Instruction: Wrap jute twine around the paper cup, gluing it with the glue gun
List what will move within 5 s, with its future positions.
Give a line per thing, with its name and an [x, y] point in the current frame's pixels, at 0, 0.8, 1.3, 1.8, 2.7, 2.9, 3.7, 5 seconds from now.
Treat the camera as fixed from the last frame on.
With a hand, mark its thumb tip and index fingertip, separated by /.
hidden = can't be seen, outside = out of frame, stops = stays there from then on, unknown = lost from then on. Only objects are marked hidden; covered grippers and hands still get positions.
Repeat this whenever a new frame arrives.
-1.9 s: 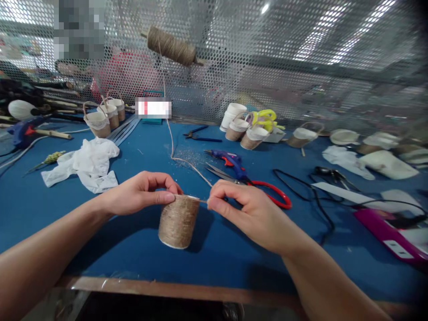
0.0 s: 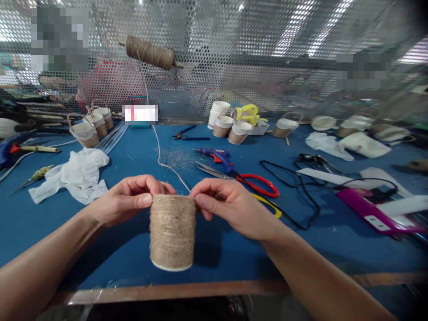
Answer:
twine-wrapped paper cup: [173, 232] [177, 207] [174, 209] [174, 208] [173, 209] [172, 209] [171, 209] [171, 199]
jute twine strand: [176, 173] [186, 168] [183, 168] [185, 167] [181, 169] [180, 169] [182, 168] [165, 164]
left hand: [155, 198]/[157, 201] [143, 163]/[148, 177] [179, 205]/[173, 206] [174, 201]/[170, 202] [170, 202]/[166, 206] [170, 202]/[166, 205] [169, 200]/[167, 204] [166, 198]/[165, 201]
right hand: [192, 196]/[189, 201] [190, 197]/[188, 202] [189, 199]/[181, 197] [189, 201]/[191, 204] [185, 198]/[180, 196] [185, 200]/[180, 198] [185, 205]/[183, 200] [217, 161]/[219, 158]

